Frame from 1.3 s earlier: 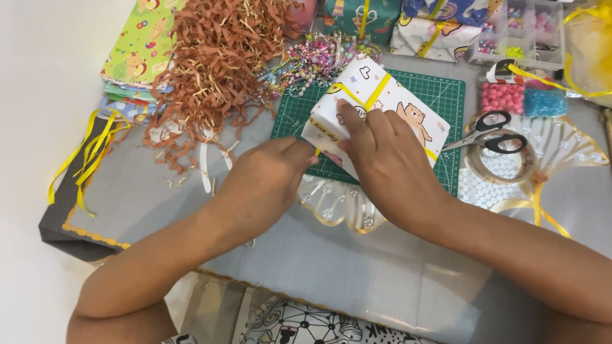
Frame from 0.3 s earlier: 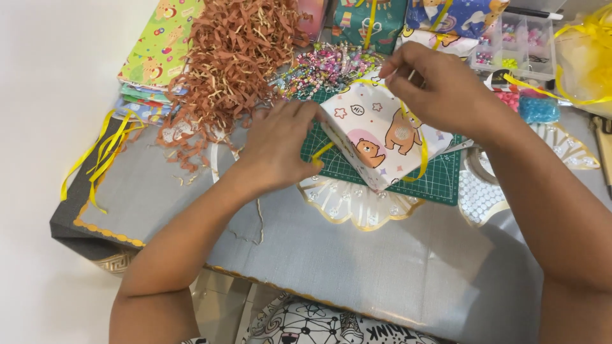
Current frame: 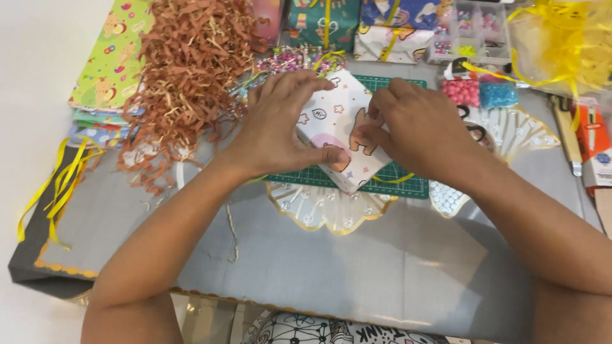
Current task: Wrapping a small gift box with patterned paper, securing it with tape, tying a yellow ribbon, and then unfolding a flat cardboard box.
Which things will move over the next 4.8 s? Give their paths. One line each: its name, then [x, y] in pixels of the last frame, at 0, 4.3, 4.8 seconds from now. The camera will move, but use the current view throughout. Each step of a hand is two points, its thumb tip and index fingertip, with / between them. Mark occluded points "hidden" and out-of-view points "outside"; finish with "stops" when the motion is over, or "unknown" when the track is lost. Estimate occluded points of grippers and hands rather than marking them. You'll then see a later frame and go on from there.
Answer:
gift box wrapped in white bear-print paper: [342, 129] [361, 141] [364, 137]
long yellow ribbon: [387, 179] [430, 125] [282, 119]
left hand: [347, 160]/[330, 88] [269, 122]/[265, 132] [262, 140]/[258, 122]
right hand: [361, 130]/[380, 117] [538, 110]/[557, 110] [396, 191]/[396, 95]

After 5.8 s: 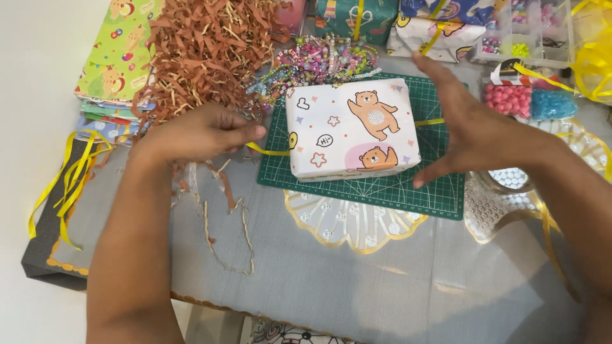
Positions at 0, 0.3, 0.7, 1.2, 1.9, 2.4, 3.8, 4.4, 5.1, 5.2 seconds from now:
gift box wrapped in white bear-print paper: [352, 129] [352, 129] [350, 129] [346, 132] [342, 137] [349, 141] stops
long yellow ribbon: [273, 152] [429, 129] [431, 129] [442, 155] [445, 122] [375, 118] [356, 120] [350, 117] [356, 112] [359, 113]
black-handled scissors: [507, 152] [507, 152] [507, 152] [512, 193] [492, 214] stops
left hand: [264, 132]/[223, 140] [266, 108]/[254, 129] [319, 141]/[273, 94] [317, 141]/[276, 103] [279, 122]/[266, 123] [287, 111]/[287, 128] [343, 117]/[345, 99] [345, 111]/[341, 113] [348, 103]/[342, 100] [348, 106]/[320, 71]
right hand: [416, 190]/[417, 57] [461, 139]/[459, 133] [453, 140]/[452, 129] [507, 172]/[515, 168] [519, 97]/[527, 96] [375, 102]/[370, 107] [357, 103]/[356, 97] [351, 95]/[364, 93] [361, 96]/[368, 63] [365, 90]/[372, 64]

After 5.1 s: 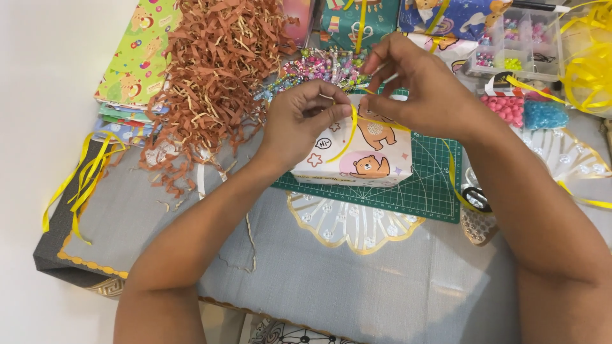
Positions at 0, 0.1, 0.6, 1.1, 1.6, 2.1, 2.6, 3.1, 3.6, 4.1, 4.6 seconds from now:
gift box wrapped in white bear-print paper: [354, 143] [354, 143] [354, 143] [354, 143] [354, 143] [354, 143] [354, 143] [354, 143] [348, 143] [372, 130] [399, 178]
long yellow ribbon: [359, 117] [362, 118] [360, 114] [351, 132] [335, 161] [325, 152] [328, 128] [331, 134] [329, 129] [377, 118] [384, 165]
left hand: [351, 108]/[346, 106] [351, 111]/[326, 79] [350, 109]/[341, 100] [336, 113]/[341, 109] [349, 107]/[338, 109] [346, 107]/[336, 108] [320, 122]/[339, 113] [333, 188]/[341, 178] [331, 198]/[336, 192] [337, 204]/[343, 200] [321, 67]/[322, 68]
right hand: [363, 102]/[369, 72] [367, 97]/[373, 72] [388, 87]/[376, 86] [367, 158]/[381, 152] outside/[318, 339] [351, 117]/[341, 118] [340, 84]/[343, 87] [325, 90]/[334, 93] [327, 88]/[333, 89] [371, 65]/[377, 65] [380, 127]/[373, 127]

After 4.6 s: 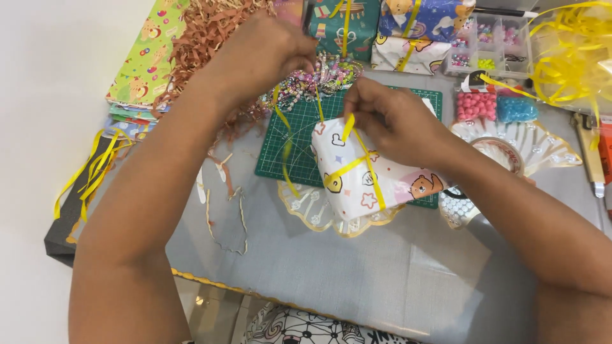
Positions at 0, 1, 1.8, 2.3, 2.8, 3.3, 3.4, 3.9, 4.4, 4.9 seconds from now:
gift box wrapped in white bear-print paper: [375, 162] [348, 159] [379, 160] [388, 158] [383, 155] stops
long yellow ribbon: [363, 153] [332, 148] [350, 140] [361, 139] [361, 149] [342, 142] [340, 141] [348, 146] stops
left hand: [306, 67]/[307, 68] [325, 98]/[335, 97] [329, 138]/[335, 135] [325, 139]/[326, 149] [358, 139]/[351, 140] [343, 125]/[337, 123] [342, 125]/[335, 126] [288, 84]/[279, 75] [339, 146]/[339, 135] [349, 156]/[341, 147]
right hand: [356, 117]/[350, 117] [328, 127]/[325, 128] [356, 133]/[352, 130] [357, 128]/[358, 129] [346, 150]/[344, 146] [347, 142]/[348, 156] [346, 148]/[349, 158] [341, 142]/[350, 157] [338, 140]/[349, 157] [347, 134]/[374, 122]

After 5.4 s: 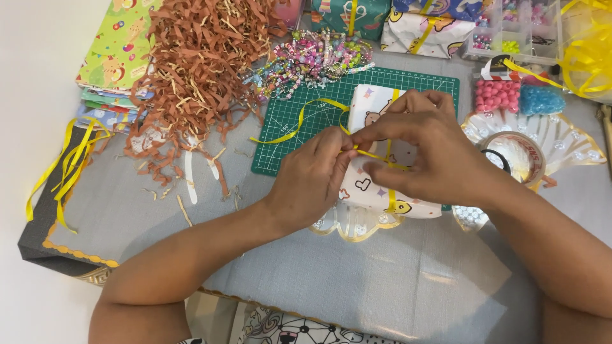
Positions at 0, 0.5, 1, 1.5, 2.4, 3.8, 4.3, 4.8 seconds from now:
long yellow ribbon: [365, 153] [367, 160] [364, 159] [387, 156] [388, 162] [392, 168] [397, 164] [391, 159]
left hand: [352, 152]/[344, 152] [353, 153]/[351, 156] [350, 154]/[346, 162] [349, 155]/[345, 160] [350, 159]/[343, 162] [373, 138]/[380, 150] [413, 145]/[423, 147] [369, 160]/[382, 173]
right hand: [358, 171]/[350, 147] [371, 165]/[369, 168] [365, 125]/[353, 142] [404, 141]/[402, 142] [460, 221]/[415, 164] [399, 146]/[411, 151] [396, 152]/[414, 156] [403, 153]/[402, 158]

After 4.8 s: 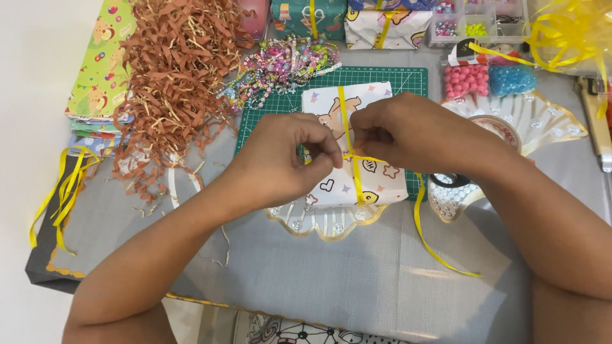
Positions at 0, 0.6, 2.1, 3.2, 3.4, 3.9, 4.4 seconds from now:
left hand: [325, 159]/[340, 170] [325, 172]/[325, 170] [347, 159]/[344, 164] [350, 157]/[331, 166] stops
right hand: [368, 148]/[368, 153] [366, 145]/[368, 152] [367, 144]/[364, 149] [424, 147]/[451, 156] [420, 126]/[395, 130] [353, 113]/[348, 120] [360, 118]/[349, 99]

